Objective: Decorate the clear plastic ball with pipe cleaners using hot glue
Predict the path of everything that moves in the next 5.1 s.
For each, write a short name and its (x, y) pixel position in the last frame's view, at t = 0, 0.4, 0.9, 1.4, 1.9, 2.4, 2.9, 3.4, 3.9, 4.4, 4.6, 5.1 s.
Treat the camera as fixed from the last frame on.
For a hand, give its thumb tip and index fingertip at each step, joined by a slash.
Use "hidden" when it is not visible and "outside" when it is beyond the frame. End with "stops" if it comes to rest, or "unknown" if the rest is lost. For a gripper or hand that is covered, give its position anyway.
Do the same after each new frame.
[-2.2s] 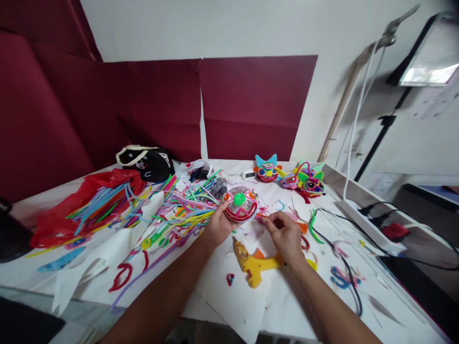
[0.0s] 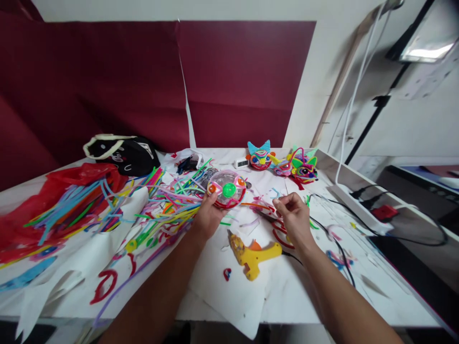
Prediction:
clear plastic ball decorated with pipe cleaners: (227, 189) (222, 188) (225, 192) (216, 186) (213, 185) (216, 187) (217, 188) (219, 187) (214, 185) (213, 184) (210, 184) (189, 177)
left hand: (218, 192)/(216, 180) (216, 191)/(211, 178) (221, 196)/(215, 180) (212, 190)/(206, 175) (210, 191)/(203, 179) (213, 190)/(207, 178) (214, 191)/(209, 178) (216, 191)/(211, 180) (210, 187)/(204, 177) (208, 187)/(202, 176) (206, 186)/(200, 175) (182, 178)/(183, 172)
right hand: (273, 198)/(282, 206) (267, 202)/(275, 209) (263, 205)/(273, 214) (264, 199)/(276, 206) (256, 208)/(254, 213) (262, 207)/(260, 210) (265, 210)/(262, 214) (268, 208)/(264, 212) (266, 213)/(261, 215) (264, 215)/(258, 215) (264, 214)/(259, 217) (260, 212)/(257, 218)

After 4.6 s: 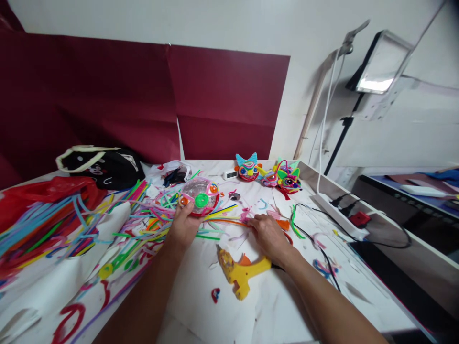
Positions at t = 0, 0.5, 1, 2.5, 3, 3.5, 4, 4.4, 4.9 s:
clear plastic ball decorated with pipe cleaners: (199, 197) (178, 191) (175, 191) (180, 194) (185, 197) (186, 199) (187, 200) (195, 199) (211, 204)
yellow pipe cleaner: (222, 210) (222, 210) (222, 210) (196, 218) (207, 212) (216, 194) (239, 165) (238, 190) (235, 207)
left hand: (195, 200)/(189, 188) (169, 192)/(171, 185) (166, 193)/(167, 186) (168, 195)/(173, 186) (176, 198)/(181, 192) (178, 200)/(182, 197) (180, 200)/(181, 197) (193, 202)/(185, 194) (216, 220)/(196, 189)
right hand: (254, 227)/(249, 230) (250, 225)/(248, 231) (204, 225)/(202, 226) (201, 205)/(202, 208) (200, 197)/(203, 196) (218, 183)/(217, 185) (241, 156)/(244, 160) (254, 194)/(257, 198) (259, 207)/(253, 206)

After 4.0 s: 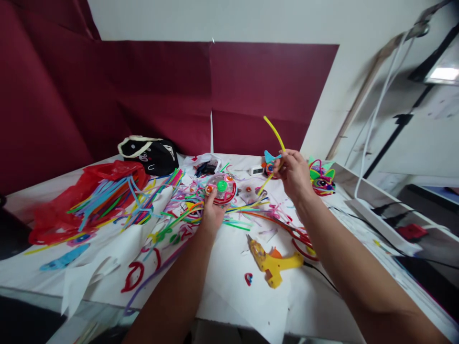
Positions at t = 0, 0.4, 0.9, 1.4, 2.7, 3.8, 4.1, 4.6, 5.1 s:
clear plastic ball decorated with pipe cleaners: (221, 188) (230, 188) (248, 194) (253, 196) (253, 197) (254, 195) (254, 194) (252, 203) (262, 210)
yellow pipe cleaner: (280, 158) (289, 180) (293, 195) (307, 193) (312, 196) (314, 198) (317, 198) (305, 209) (291, 216)
left hand: (216, 188)/(215, 185) (230, 190)/(221, 183) (252, 209)/(233, 178) (259, 213)/(237, 180) (259, 213)/(238, 181) (261, 211)/(238, 178) (262, 211)/(238, 177) (258, 215)/(244, 189) (272, 220)/(275, 204)
right hand: (281, 150)/(284, 154) (303, 187)/(300, 191) (305, 200)/(297, 199) (310, 202)/(303, 201) (303, 201)/(294, 203) (311, 199)/(304, 202) (319, 201)/(309, 200) (304, 213)/(294, 212) (287, 217)/(281, 217)

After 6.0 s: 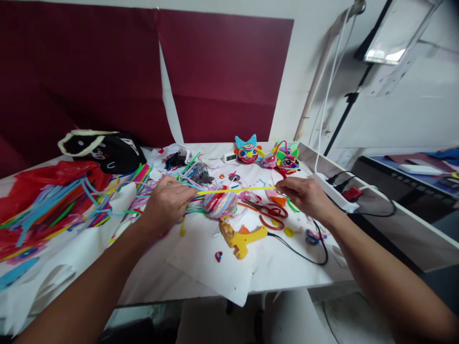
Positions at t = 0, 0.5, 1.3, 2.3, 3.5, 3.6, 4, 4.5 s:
clear plastic ball decorated with pipe cleaners: (220, 203) (220, 203) (221, 196) (224, 190) (201, 177) (199, 177) (205, 181) (209, 186)
yellow pipe cleaner: (237, 190) (244, 176) (249, 194) (255, 198) stops
yellow hot glue gun: (240, 239) (240, 239) (240, 239) (240, 239) (241, 232) (245, 228) (263, 211) (253, 207)
left hand: (191, 195)/(194, 203) (201, 186)/(197, 171) (227, 208)/(214, 184) (225, 203)/(219, 183) (198, 187)/(198, 178) (197, 186)/(194, 175) (196, 185)/(199, 178) (215, 198)/(201, 178)
right hand: (280, 188)/(275, 193) (285, 185)/(283, 188) (261, 203)/(258, 200) (240, 204)/(235, 194) (255, 236)/(242, 226) (257, 232)/(245, 222) (266, 223)/(257, 209) (254, 215)/(249, 213)

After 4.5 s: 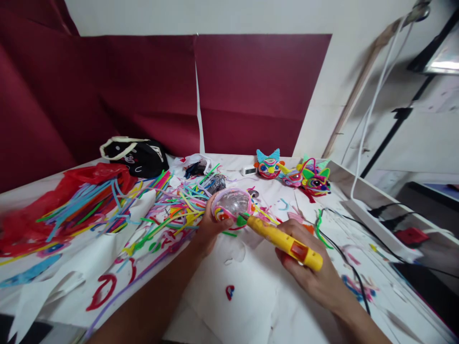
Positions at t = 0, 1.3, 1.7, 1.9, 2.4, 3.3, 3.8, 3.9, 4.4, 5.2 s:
yellow hot glue gun: (281, 241) (265, 249) stops
left hand: (234, 220)/(220, 192) (241, 231)/(226, 195) (242, 232)/(226, 197) (241, 233)/(227, 196) (241, 231)/(228, 196) (240, 228)/(228, 196) stops
right hand: (282, 251)/(275, 247) (269, 256)/(266, 254) stops

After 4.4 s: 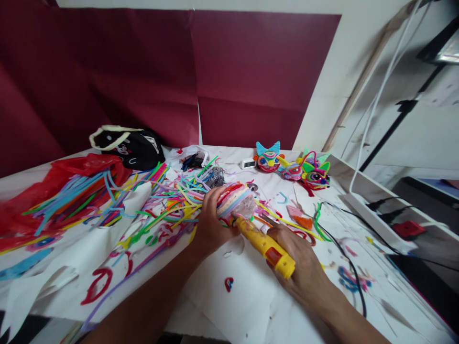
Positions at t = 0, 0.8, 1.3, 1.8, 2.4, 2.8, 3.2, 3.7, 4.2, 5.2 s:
yellow hot glue gun: (263, 244) (264, 242) (264, 242) (267, 241) (266, 241) (263, 244) (268, 242) (271, 239) stops

